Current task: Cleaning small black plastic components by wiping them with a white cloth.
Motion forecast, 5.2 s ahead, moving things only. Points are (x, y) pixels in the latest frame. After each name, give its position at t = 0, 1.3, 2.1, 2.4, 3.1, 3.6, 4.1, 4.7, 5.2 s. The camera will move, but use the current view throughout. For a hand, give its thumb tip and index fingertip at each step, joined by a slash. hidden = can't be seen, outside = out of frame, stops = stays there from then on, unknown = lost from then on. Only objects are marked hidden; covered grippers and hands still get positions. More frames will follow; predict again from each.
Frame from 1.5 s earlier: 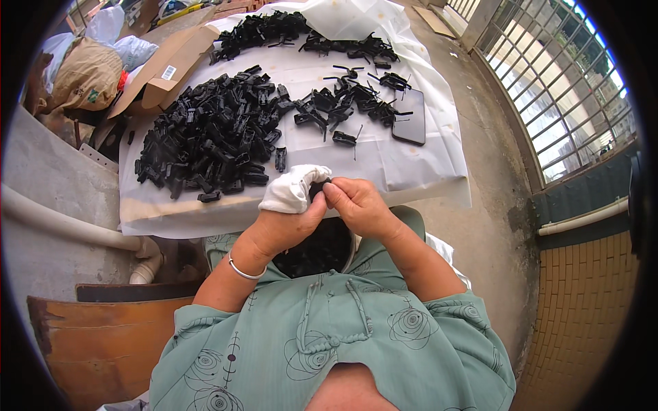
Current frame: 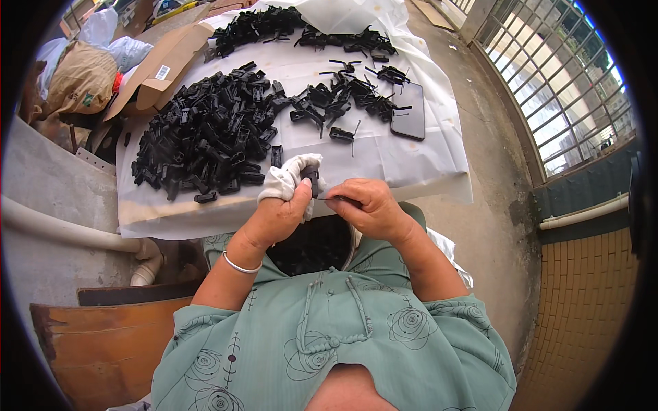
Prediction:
black plastic component: (341, 135) (341, 135) (347, 227) (347, 233) (319, 177) (323, 175) (329, 182) stops
small thin trimming blade: (339, 199) hidden (352, 186) (343, 198) (342, 188) (342, 180) (349, 183) stops
left hand: (309, 181)/(316, 161) (273, 146)/(264, 107) (335, 231)/(347, 216) (341, 240)/(352, 224) (320, 182)/(321, 173) (316, 184)/(321, 170) (327, 199)/(328, 173) (326, 199)/(329, 178) (326, 196)/(326, 179)
right hand: (332, 203)/(331, 195) (350, 154)/(361, 157) (347, 191)/(354, 205) (337, 202)/(338, 214) (318, 216)/(318, 205) (321, 188)/(334, 189) (329, 186)/(339, 191) stops

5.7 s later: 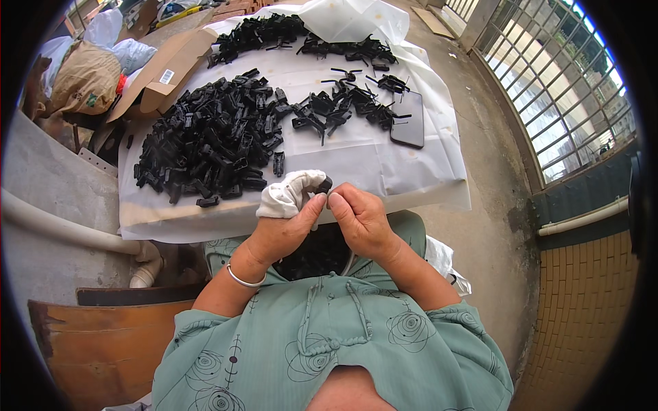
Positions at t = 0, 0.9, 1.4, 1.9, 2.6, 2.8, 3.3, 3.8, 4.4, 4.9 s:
black plastic component: (323, 187) (320, 194) (305, 180) (318, 198) (306, 192) hidden hidden hidden hidden hidden
black plastic component: hidden hidden hidden hidden hidden hidden (317, 132) (304, 181) (317, 218) (320, 241)
left hand: (323, 198)/(322, 182) (320, 203)/(321, 184) (311, 189)/(307, 169) (320, 211)/(330, 191) (309, 200)/(315, 185) (272, 154)/(271, 122) (231, 141)/(226, 122) (312, 185)/(305, 175) (321, 231)/(324, 201) (329, 255)/(331, 226)
right hand: (332, 197)/(331, 203) (323, 197)/(321, 211) (323, 207)/(322, 203) (328, 198)/(333, 193) (310, 193)/(321, 202) (319, 165)/(325, 167) (326, 149)/(326, 141) (328, 208)/(325, 198) (332, 226)/(340, 227) (331, 246)/(341, 249)

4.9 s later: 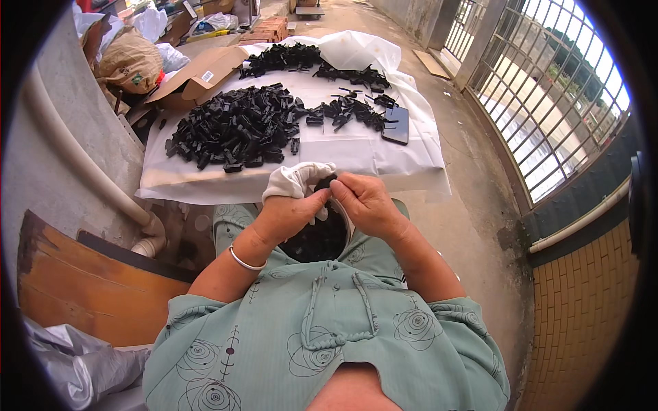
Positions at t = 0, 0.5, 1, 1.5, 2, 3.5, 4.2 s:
black plastic component: (325, 183) (332, 194) (324, 173) (334, 167) (322, 157) hidden hidden
black plastic component: hidden hidden hidden hidden hidden (325, 161) (311, 154)
left hand: (331, 193)/(334, 173) (335, 198)/(335, 178) (333, 179)/(335, 164) (336, 174)/(343, 168) (326, 162)/(329, 155) (330, 163)/(326, 156) (315, 158)/(312, 152)
right hand: (333, 185)/(340, 194) (339, 188)/(344, 198) (348, 194)/(349, 187) (345, 170)/(346, 176) (328, 156)/(333, 164) (338, 178)/(340, 178) (303, 181)/(300, 169)

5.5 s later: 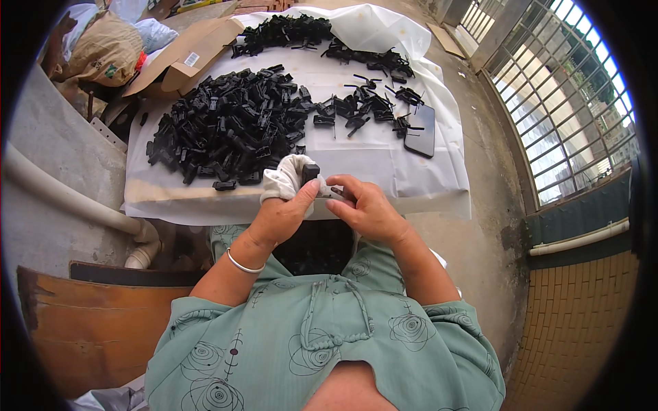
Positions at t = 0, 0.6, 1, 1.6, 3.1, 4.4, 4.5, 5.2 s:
black plastic component: (309, 175) (317, 188) (322, 185) hidden hidden hidden hidden hidden
black plastic component: (356, 122) (356, 122) (356, 122) (368, 128) (336, 171) (333, 171) (335, 173) (326, 167)
small thin trimming blade: (339, 192) (339, 191) hidden hidden hidden (355, 179) (354, 179) hidden
left hand: (317, 181)/(314, 165) (323, 199)/(330, 186) (322, 192)/(330, 177) (278, 115)/(277, 80) (336, 182)/(335, 163) (329, 178)/(337, 160) (331, 180)/(340, 163) (327, 178)/(333, 166)
right hand: (335, 194)/(335, 197) (333, 194)/(336, 198) (328, 187)/(336, 198) (363, 131)/(372, 120) (337, 174)/(340, 187) (343, 181)/(344, 177) (341, 181)/(343, 179) (331, 173)/(333, 185)

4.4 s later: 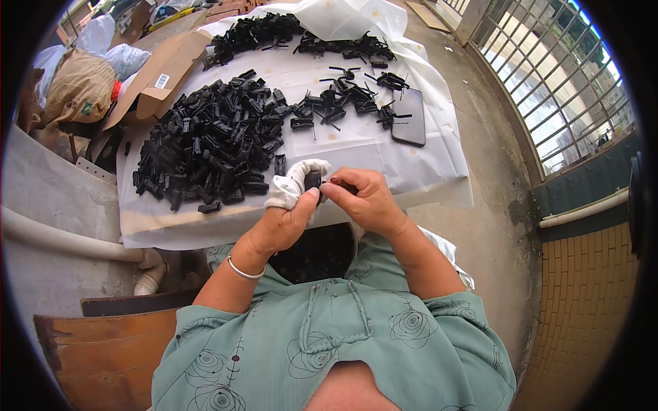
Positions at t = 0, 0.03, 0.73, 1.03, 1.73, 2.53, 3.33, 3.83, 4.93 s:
black plastic component: (313, 182) (314, 185) (304, 178) (294, 172) hidden hidden hidden hidden hidden
black plastic component: (301, 123) (301, 123) (301, 123) (301, 123) (331, 216) (324, 183) (318, 178) (315, 188) hidden
black plastic component: hidden hidden hidden hidden (329, 112) (329, 112) (329, 112) (329, 112) (332, 125)
left hand: (311, 188)/(318, 166) (313, 190)/(321, 169) (309, 188)/(315, 173) (292, 177)/(295, 157) (317, 210)/(334, 201) (324, 189)/(324, 174) (322, 188)/(317, 167) (315, 191)/(323, 171) (283, 155)/(280, 133)
right hand: (326, 189)/(327, 184) (324, 189)/(327, 186) (313, 181)/(318, 193) (303, 172)/(309, 182) (339, 195)/(344, 194) (316, 207)/(323, 201) (324, 183)/(323, 196) (327, 195)/(330, 190) (334, 141)/(342, 141)

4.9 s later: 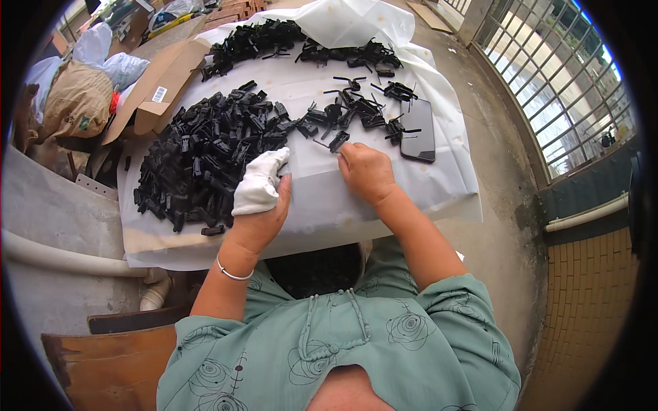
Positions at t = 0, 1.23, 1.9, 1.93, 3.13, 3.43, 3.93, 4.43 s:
black plastic component: (338, 141) (328, 203) (322, 201) (323, 201) (320, 210) (321, 212) hidden hidden
bunch of black plastic components with stems: hidden (334, 116) (334, 116) (334, 116) (334, 116) (334, 116) (334, 116) (361, 154)
left hand: (288, 176)/(284, 153) (332, 210)/(331, 186) (323, 200)/(325, 178) (322, 200)/(326, 178) (326, 220)/(337, 202) (324, 216)/(334, 200) (310, 126)/(298, 87) (355, 158)/(344, 141)
right hand: (341, 156)/(349, 156) (331, 201)/(331, 215) (345, 213)/(345, 202) (344, 213)/(344, 204) (337, 212)/(341, 219) (327, 212)/(335, 222) (352, 188)/(357, 200) (369, 189)/(370, 199)

